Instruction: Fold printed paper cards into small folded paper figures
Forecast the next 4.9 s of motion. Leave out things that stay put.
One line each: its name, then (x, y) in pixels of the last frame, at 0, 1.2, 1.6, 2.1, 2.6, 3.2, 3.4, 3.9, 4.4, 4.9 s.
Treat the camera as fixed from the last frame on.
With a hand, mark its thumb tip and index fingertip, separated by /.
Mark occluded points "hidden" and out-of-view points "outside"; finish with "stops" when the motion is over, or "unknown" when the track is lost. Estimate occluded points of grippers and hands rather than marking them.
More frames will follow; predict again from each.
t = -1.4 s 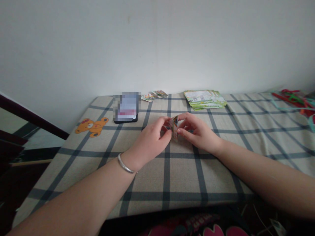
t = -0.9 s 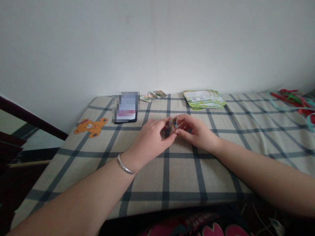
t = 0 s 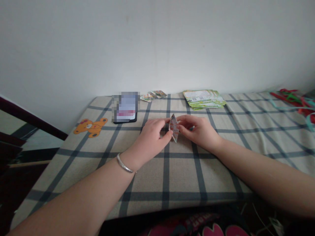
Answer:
small folded printed paper: (174, 128) (174, 132) (175, 133) (175, 135) (175, 135) (175, 136) (175, 136) (174, 136) (173, 137) (173, 134)
left hand: (171, 131)/(172, 122) (168, 131)/(171, 124) (169, 132)/(173, 127) (169, 134)/(175, 129) (168, 134)/(175, 129) (168, 136)/(175, 132) (169, 137)/(175, 134) (168, 139)/(173, 138) (169, 139)/(173, 135) (171, 138)/(172, 130)
right hand: (179, 128)/(173, 123) (180, 130)/(176, 129) (180, 131)/(178, 130) (181, 132)/(179, 131) (180, 132)/(178, 130) (182, 133)/(178, 133) (181, 133)/(177, 135) (182, 137)/(176, 137) (180, 142)/(177, 141) (180, 135)/(180, 134)

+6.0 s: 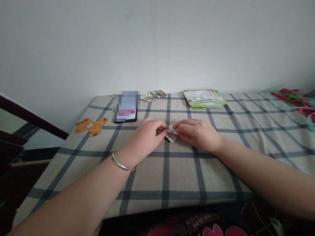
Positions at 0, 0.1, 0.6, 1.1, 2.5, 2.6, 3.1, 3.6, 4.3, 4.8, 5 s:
left hand: (166, 132)/(167, 131) (166, 132)/(167, 131) (165, 134)/(166, 135) (163, 135)/(165, 135) (164, 139)/(168, 138) (164, 139)/(168, 138) (167, 139)/(168, 137) (168, 139)/(166, 138) (168, 136)/(165, 137) stops
right hand: (178, 134)/(176, 134) (178, 134)/(177, 135) (180, 140)/(175, 142) unknown

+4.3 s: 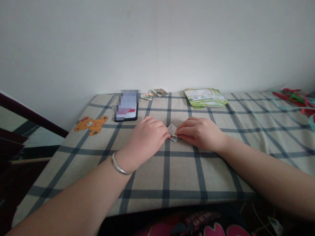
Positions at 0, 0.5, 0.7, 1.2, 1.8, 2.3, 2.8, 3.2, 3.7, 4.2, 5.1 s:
small folded printed paper: (173, 133) (173, 133) (173, 133) (173, 132) (173, 133) (173, 133) (174, 137) (175, 138) (176, 139) (176, 138) (176, 137)
right hand: (180, 137)/(176, 136) (180, 133)/(179, 134) (181, 133)/(181, 134) (182, 131)/(184, 133) (181, 130)/(184, 132) (179, 130)/(182, 131) (177, 134)/(179, 137) (177, 135)/(181, 138) (178, 137)/(183, 139) (177, 136)/(178, 137) (177, 131)/(185, 135)

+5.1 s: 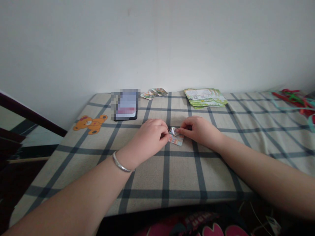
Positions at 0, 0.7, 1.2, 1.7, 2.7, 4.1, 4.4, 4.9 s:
left hand: (170, 135)/(166, 139) (170, 134)/(171, 131) (171, 134)/(172, 134) (171, 135)/(172, 134) (170, 137)/(175, 137) (167, 137)/(171, 132) (169, 136)/(170, 132) (171, 137)/(168, 136)
right hand: (177, 130)/(185, 134) (178, 130)/(186, 134) (177, 134)/(175, 134) (178, 134)/(179, 135) (178, 133)/(180, 135) (179, 134)/(176, 128) (179, 134)/(178, 130) (174, 136)/(178, 135)

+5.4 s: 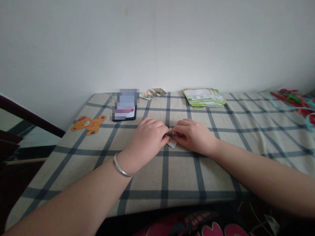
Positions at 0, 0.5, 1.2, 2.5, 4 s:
small folded printed paper: (172, 138) (172, 138) (174, 138) (178, 136) (179, 136)
left hand: (169, 137)/(165, 137) (169, 136)/(164, 137) (170, 138)/(164, 139) (170, 135)/(171, 131) (171, 139)/(175, 136)
right hand: (172, 137)/(174, 137) (174, 135)/(176, 137) (175, 135)/(178, 139) (179, 129)/(180, 130) (179, 133)/(178, 135)

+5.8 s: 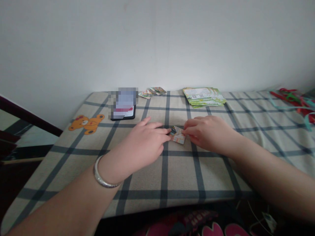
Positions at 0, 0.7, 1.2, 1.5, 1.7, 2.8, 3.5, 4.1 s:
small folded printed paper: (178, 135) (178, 134) (177, 134) (176, 137) (175, 138) (176, 128) (173, 124) (172, 130)
left hand: (161, 142)/(173, 140) (164, 140)/(171, 140) (168, 135)/(169, 139) (168, 138)/(171, 133) (169, 137)/(174, 123) (167, 129)/(169, 129) (162, 123)/(164, 124) (163, 128)/(166, 127)
right hand: (190, 134)/(185, 136) (190, 134)/(190, 135) (183, 132)/(188, 131) (183, 134)/(185, 133) (184, 134)/(184, 135) (183, 125)/(184, 126) (182, 127)/(179, 126) (181, 134)/(179, 133)

